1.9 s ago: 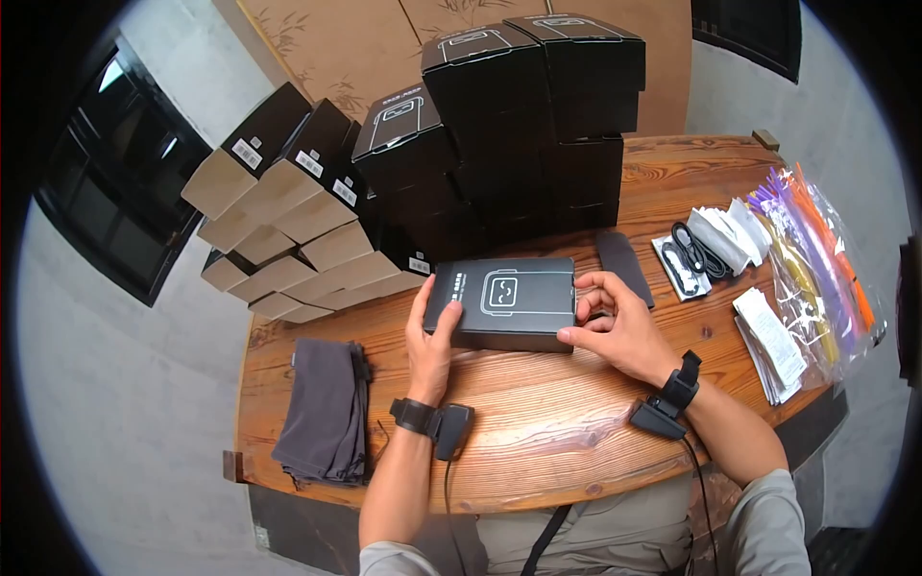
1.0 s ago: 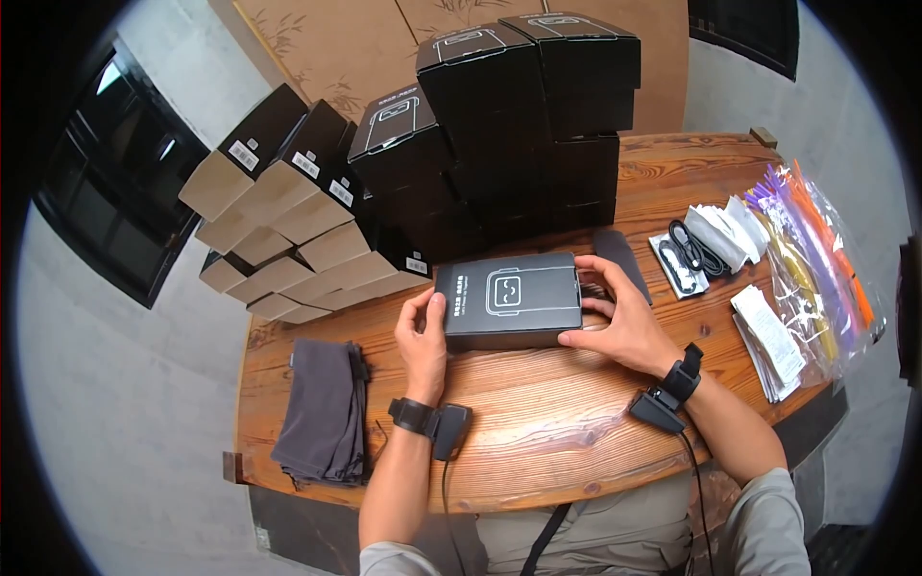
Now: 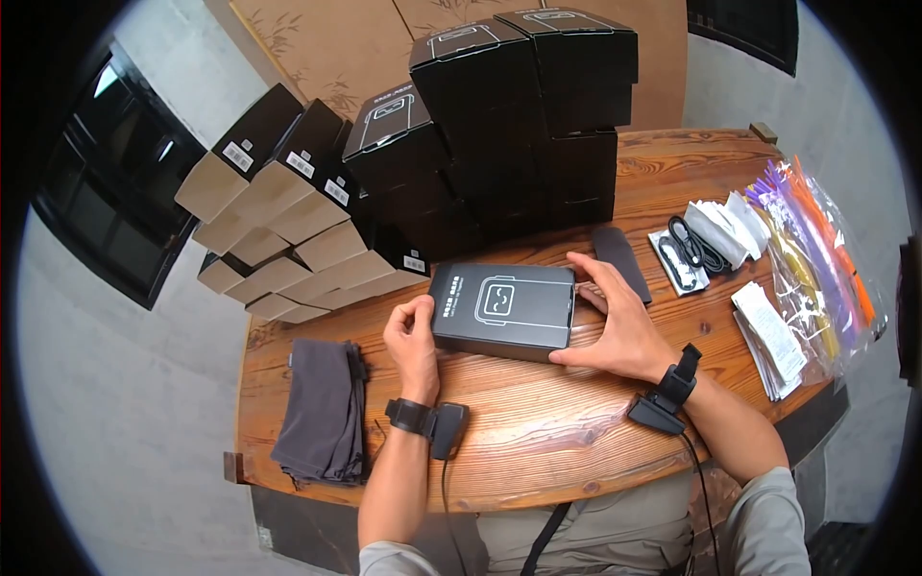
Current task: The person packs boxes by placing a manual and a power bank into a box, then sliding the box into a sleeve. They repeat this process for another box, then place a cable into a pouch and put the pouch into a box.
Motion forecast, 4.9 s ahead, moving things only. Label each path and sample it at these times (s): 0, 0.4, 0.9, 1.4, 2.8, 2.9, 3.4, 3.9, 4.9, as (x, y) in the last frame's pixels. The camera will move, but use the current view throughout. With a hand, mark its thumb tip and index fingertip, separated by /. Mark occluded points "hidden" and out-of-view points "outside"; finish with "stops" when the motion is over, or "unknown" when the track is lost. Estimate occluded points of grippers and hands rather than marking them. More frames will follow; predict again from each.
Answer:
black product box with white robot drawing: (501, 310) (500, 311) (505, 303) (503, 309) (542, 333) (538, 334) (526, 343) (534, 350) (534, 361)
left hand: (424, 298)/(431, 303) (421, 299)/(429, 300) (441, 299)/(438, 281) (421, 296)/(434, 295) (493, 325)/(470, 276) (479, 314)/(471, 282) (457, 307)/(465, 298) (455, 304)/(466, 301) (459, 310)/(471, 315)
right hand: (557, 356)/(572, 254) (558, 352)/(569, 261) (558, 343)/(576, 263) (557, 367)/(555, 288) (565, 357)/(558, 279) (561, 374)/(559, 267) (556, 403)/(537, 309) (594, 325)/(566, 275) (593, 350)/(578, 339)

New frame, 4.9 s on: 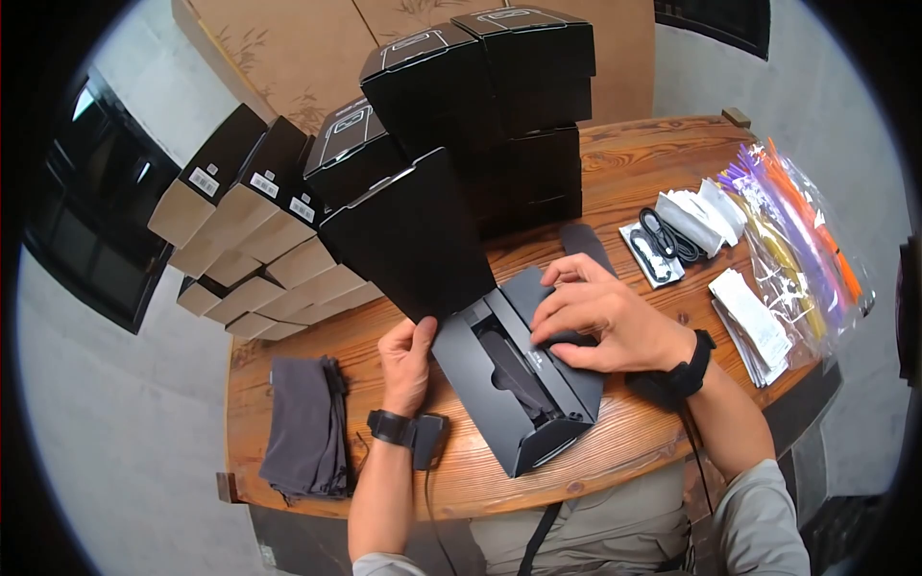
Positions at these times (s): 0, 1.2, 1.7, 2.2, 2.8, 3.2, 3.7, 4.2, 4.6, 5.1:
black product box with white robot drawing: (504, 366) (506, 383) (503, 389) (488, 398) (491, 421) (492, 423) (493, 416) (500, 418) (497, 414) (508, 418)
grey drawstring pouch: (514, 374) (536, 350) (589, 304) (573, 354) (576, 353) (583, 346) stops
left hand: (428, 318)/(440, 323) (439, 325)/(451, 331) (437, 320)/(447, 339) (434, 321)/(443, 341) (432, 381)/(441, 404) (429, 373)/(441, 406) (422, 378)/(435, 405) (425, 378)/(436, 408) (425, 377)/(439, 404) (432, 372)/(442, 410)
right hand: (563, 351)/(546, 341) (557, 304)/(546, 309) (625, 227)/(603, 232) (548, 311)/(540, 310) (546, 330)/(543, 313) stops

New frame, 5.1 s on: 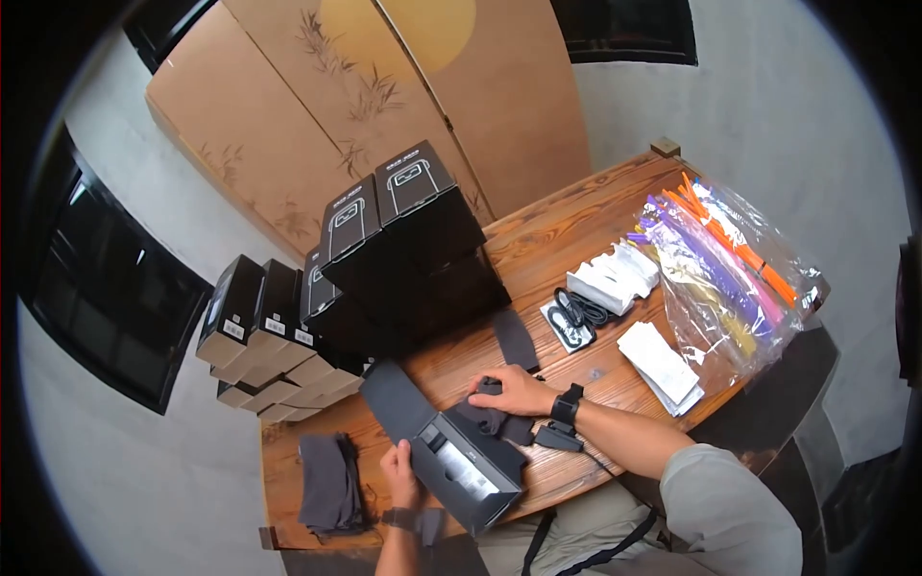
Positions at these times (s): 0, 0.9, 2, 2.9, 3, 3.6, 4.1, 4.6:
black product box with white robot drawing: (458, 464) (459, 462) (436, 478) (441, 478) (441, 478) (445, 475) (442, 477) (451, 473)
white folded paper manual: (465, 471) (465, 471) hidden hidden hidden hidden hidden (409, 509)
right hand: (474, 401)/(475, 390) (471, 400)/(473, 391) (445, 493)/(427, 476) (464, 499)/(454, 482) (469, 500)/(456, 482) (468, 493)/(456, 475) (470, 500)/(455, 484) (445, 496)/(439, 485)

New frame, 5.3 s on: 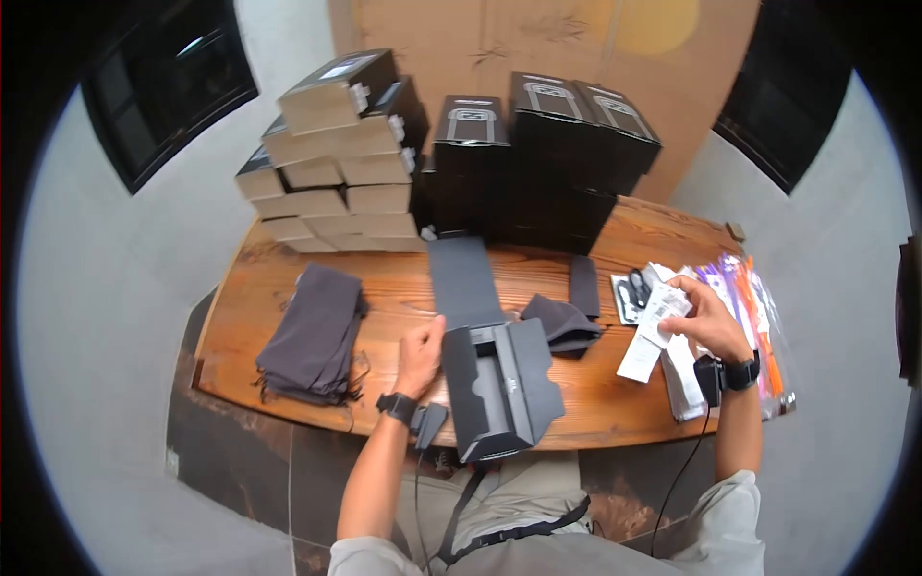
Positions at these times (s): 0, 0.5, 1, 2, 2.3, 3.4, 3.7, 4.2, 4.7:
grey drawstring pouch: (560, 324) (560, 324) (560, 324) (560, 324) (576, 343) (584, 386) stops
white folded paper manual: (653, 331) (698, 359) (690, 369) stops
small narrow grey sleeve: (583, 287) (583, 287) (583, 287) (583, 287) (583, 287) (583, 287) (574, 283) (588, 283) (563, 290)
right hand: (662, 325)/(660, 297) (707, 350)/(701, 324) (699, 365)/(692, 335) (629, 332)/(637, 306) (578, 409)/(579, 376) (601, 302)/(614, 289) (575, 293)/(591, 274) (590, 286)/(587, 288) (581, 329)/(581, 301)

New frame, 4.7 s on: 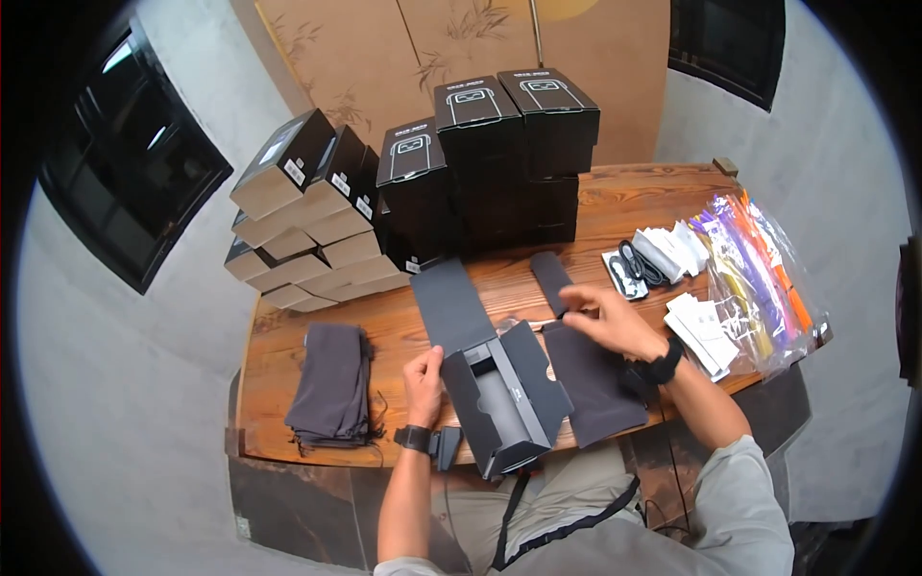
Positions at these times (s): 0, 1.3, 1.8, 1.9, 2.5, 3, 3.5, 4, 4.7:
black product box with white robot drawing: (496, 395) (491, 420) (485, 417) (482, 414) (492, 424) (493, 422) (488, 411) (478, 416) (441, 367)
left hand: (437, 347)/(439, 374) (453, 414)/(435, 383) (438, 411)/(423, 386) (418, 393)/(415, 374) (482, 446)/(489, 417) (517, 488)/(516, 445) (505, 480)/(515, 459) (507, 470)/(449, 431) (415, 446)/(378, 387)
right hand: (570, 323)/(566, 294) (541, 450)/(534, 407) (535, 452)/(530, 405) (534, 453)/(533, 404) (527, 470)/(537, 397) (534, 482)/(543, 402) (533, 467)/(530, 421) (526, 475)/(515, 438) (573, 463)/(566, 439)

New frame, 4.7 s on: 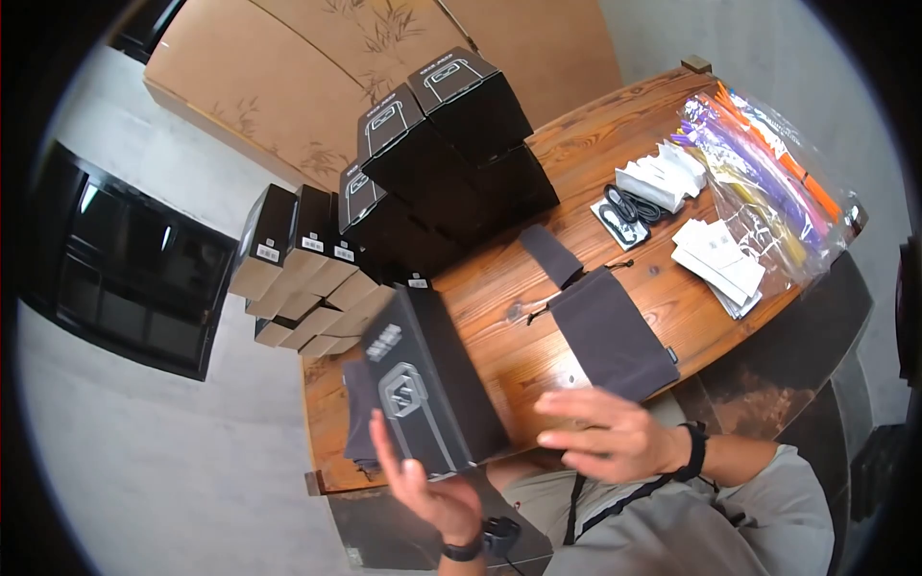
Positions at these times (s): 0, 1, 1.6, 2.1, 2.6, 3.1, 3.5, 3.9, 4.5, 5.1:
black product box with white robot drawing: (425, 386) (340, 190) stops
grey drawstring pouch: (611, 334) (611, 334) (613, 334) (599, 344) (597, 339) (538, 297) (532, 296) stops
left hand: (406, 464)/(374, 418) (304, 197)/(299, 192) (337, 241)/(310, 230) (576, 306)/(572, 280) (556, 311)/(555, 291) (495, 303)/(512, 280) (499, 285)/(505, 279) (503, 287)/(511, 282) (498, 284)/(509, 285) (495, 284)/(507, 288)
right hand: (572, 453)/(547, 435) (665, 343)/(664, 310) (663, 354)/(664, 322) (663, 361)/(658, 346) (650, 352)/(651, 344) (546, 270)/(546, 284) (542, 284)/(536, 276) (545, 278)/(542, 275) stops

